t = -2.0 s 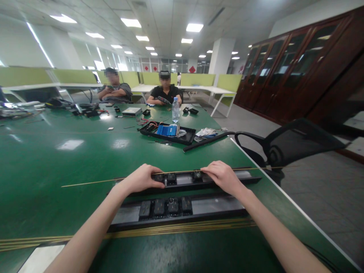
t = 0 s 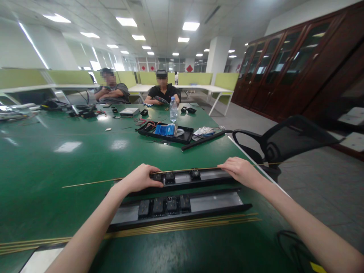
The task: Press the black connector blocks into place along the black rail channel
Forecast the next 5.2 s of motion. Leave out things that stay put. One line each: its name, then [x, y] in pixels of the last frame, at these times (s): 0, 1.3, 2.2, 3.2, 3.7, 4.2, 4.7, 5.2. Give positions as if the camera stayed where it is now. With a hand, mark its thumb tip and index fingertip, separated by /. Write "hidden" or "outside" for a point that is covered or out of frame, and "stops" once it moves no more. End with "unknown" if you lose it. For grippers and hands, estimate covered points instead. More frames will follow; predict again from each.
right hand: [224, 168]/[218, 168] [237, 167]/[231, 167] [241, 168]/[235, 166] [247, 167]/[242, 165] [250, 167]/[245, 165] [252, 166]/[247, 165] [253, 166]/[248, 164] [219, 171]/[211, 165]

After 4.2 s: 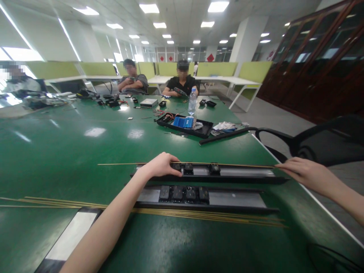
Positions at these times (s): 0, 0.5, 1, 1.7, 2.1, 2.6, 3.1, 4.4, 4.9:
right hand: [283, 169]/[276, 167] [284, 169]/[277, 167] [244, 169]/[234, 162] [222, 166]/[213, 163] stops

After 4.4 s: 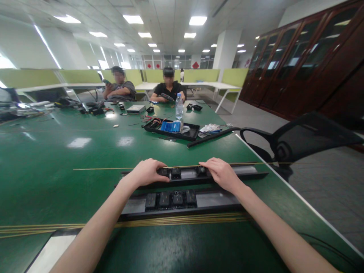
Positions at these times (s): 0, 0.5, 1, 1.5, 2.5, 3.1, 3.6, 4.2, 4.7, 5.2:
right hand: [210, 168]/[198, 164] [209, 167]/[199, 164] [209, 166]/[206, 166] [211, 166]/[208, 166] [218, 165]/[216, 167] [221, 166]/[220, 167] [224, 165]/[222, 166] [227, 165]/[225, 166] [229, 165]/[226, 166] [233, 165]/[230, 166]

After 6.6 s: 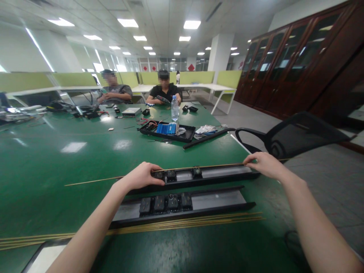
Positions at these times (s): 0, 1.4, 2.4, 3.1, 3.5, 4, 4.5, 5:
right hand: [246, 164]/[244, 164] [246, 158]/[238, 154] [204, 169]/[196, 168] stops

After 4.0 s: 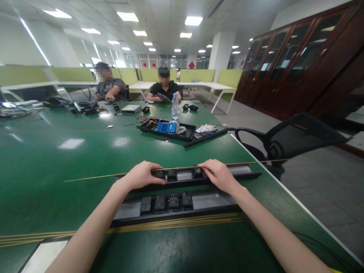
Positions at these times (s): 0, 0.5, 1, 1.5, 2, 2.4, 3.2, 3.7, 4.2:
right hand: [205, 167]/[199, 167] [205, 167]/[199, 168] [205, 167]/[200, 167] [206, 167]/[202, 167] [210, 167]/[205, 166] [213, 166]/[209, 166] [217, 166]/[214, 167] [219, 166]/[216, 167] [221, 166]/[218, 167]

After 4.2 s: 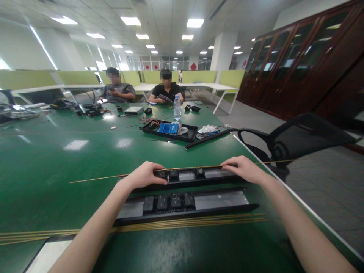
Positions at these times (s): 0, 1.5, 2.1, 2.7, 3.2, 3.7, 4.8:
right hand: [223, 167]/[220, 168] [235, 165]/[234, 166] [241, 165]/[241, 165] [248, 164]/[246, 164] [254, 164]/[253, 164] [258, 164]/[258, 164] unknown

